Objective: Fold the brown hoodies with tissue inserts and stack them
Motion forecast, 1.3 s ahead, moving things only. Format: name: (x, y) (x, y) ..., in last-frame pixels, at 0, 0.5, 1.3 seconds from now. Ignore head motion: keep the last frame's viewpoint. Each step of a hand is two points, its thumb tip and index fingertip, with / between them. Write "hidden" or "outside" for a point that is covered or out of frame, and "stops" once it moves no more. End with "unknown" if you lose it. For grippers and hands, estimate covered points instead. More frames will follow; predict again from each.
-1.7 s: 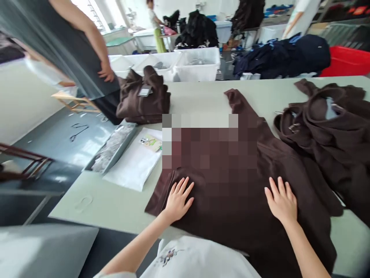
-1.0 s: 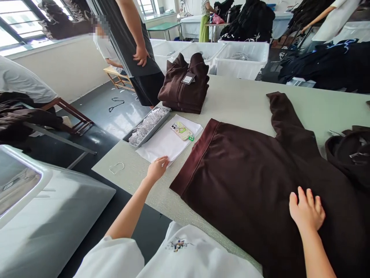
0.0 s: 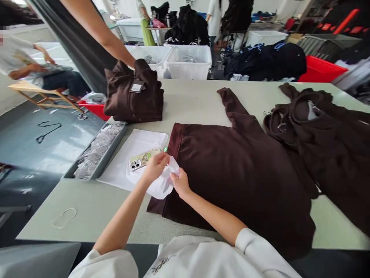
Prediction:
white tissue sheet: (155, 175) (159, 173) (227, 168)
left hand: (167, 157)/(168, 160) (147, 161)/(144, 153) (221, 175)/(222, 161)
right hand: (170, 175)/(171, 171) (175, 177)/(173, 173) (248, 167)/(246, 163)

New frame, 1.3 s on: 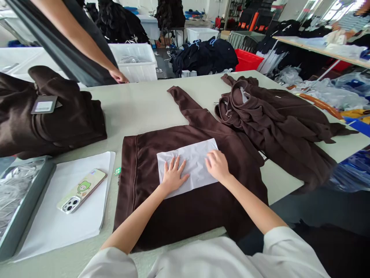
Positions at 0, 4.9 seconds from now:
left hand: (188, 175)/(185, 161) (140, 187)/(130, 185)
right hand: (207, 159)/(206, 155) (195, 161)/(195, 154)

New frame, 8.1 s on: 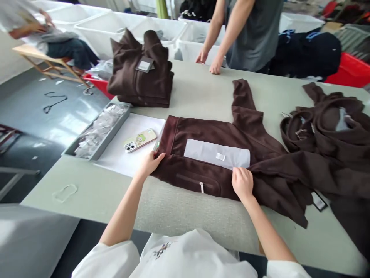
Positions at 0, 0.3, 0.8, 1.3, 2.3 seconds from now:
brown zip hoodie: (228, 162) (226, 157) (225, 154) (225, 156) (217, 156)
left hand: (165, 154)/(159, 158) (158, 158)/(158, 163) (156, 156)/(156, 161) (156, 158)/(156, 163) (224, 172)/(228, 163)
right hand: (234, 171)/(231, 170) (241, 160)/(243, 167) (234, 153)/(237, 158) (232, 153)/(236, 159) (238, 153)/(237, 154)

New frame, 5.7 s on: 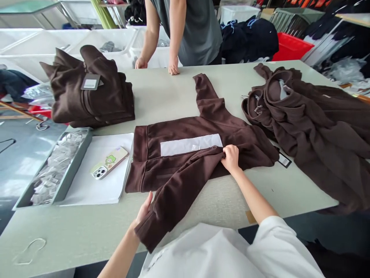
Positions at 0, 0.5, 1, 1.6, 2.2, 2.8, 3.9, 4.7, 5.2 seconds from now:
brown zip hoodie: (199, 151) (200, 156) (201, 153) (197, 152) (194, 151) (200, 151) (205, 153) (205, 156) (205, 160)
left hand: (164, 203)/(172, 201) (134, 202)/(140, 189) (123, 194)/(115, 184) (136, 172)/(131, 163) (135, 172)/(133, 169) (141, 163)/(134, 168) (163, 181)/(160, 168) (133, 180)/(128, 190) (134, 180)/(133, 191)
right hand: (224, 154)/(223, 153) (235, 168)/(227, 166) (203, 145)/(206, 148) (221, 147)/(216, 143) (253, 161)/(248, 161) (211, 140)/(215, 142) (209, 156)/(207, 147) (210, 145)/(216, 150) (203, 172)/(203, 164)

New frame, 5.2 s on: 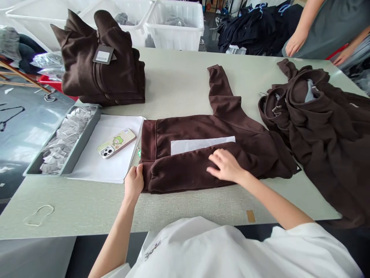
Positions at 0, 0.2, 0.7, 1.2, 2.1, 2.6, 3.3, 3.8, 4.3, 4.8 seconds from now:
brown zip hoodie: (211, 154) (207, 154) (208, 155) (202, 158) (203, 160) (205, 159) (204, 162) (205, 166) stops
left hand: (140, 165)/(138, 175) (140, 165)/(138, 175) (146, 167)/(139, 164) (172, 171)/(171, 158) (208, 179)/(213, 170) (179, 128)/(177, 120) (176, 158)/(182, 157) (160, 155)/(167, 151) (138, 150)/(140, 149) (135, 147)/(126, 145)
right hand: (210, 166)/(211, 159) (208, 186)/(202, 177) (225, 184)/(215, 175) (221, 157)/(218, 147) (205, 159)/(202, 154) (202, 160)/(198, 153) (202, 145)/(194, 138) (224, 148)/(221, 148) (223, 159)/(218, 160) (215, 160)/(214, 161)

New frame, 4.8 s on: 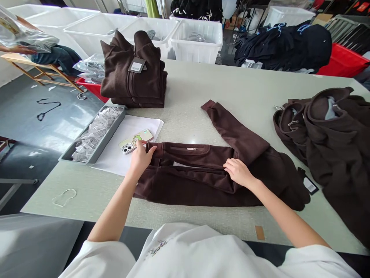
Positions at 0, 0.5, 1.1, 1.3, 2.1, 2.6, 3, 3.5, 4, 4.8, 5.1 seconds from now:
brown zip hoodie: (217, 175) (216, 174) (203, 175) (200, 175) (207, 181) (207, 181) (211, 183) (212, 179) (210, 185) (214, 184) (213, 187)
left hand: (153, 147)/(145, 144) (152, 156)/(150, 155) (148, 173)/(145, 183) (147, 179)/(144, 183) (142, 191)/(138, 199) (139, 201)/(138, 208) (141, 204)/(139, 211) (143, 172)/(140, 165) (161, 173)/(172, 171) (165, 171)/(166, 174) (173, 170)/(174, 169)
right hand: (226, 168)/(224, 169) (226, 166)/(226, 170) (208, 170)/(210, 171) (208, 176)/(207, 172) (206, 187)/(214, 183) (204, 186)/(213, 185) (205, 185)/(212, 185) (223, 169)/(217, 165) (228, 174)/(224, 172) (214, 164)/(211, 162) (194, 171)/(191, 159)

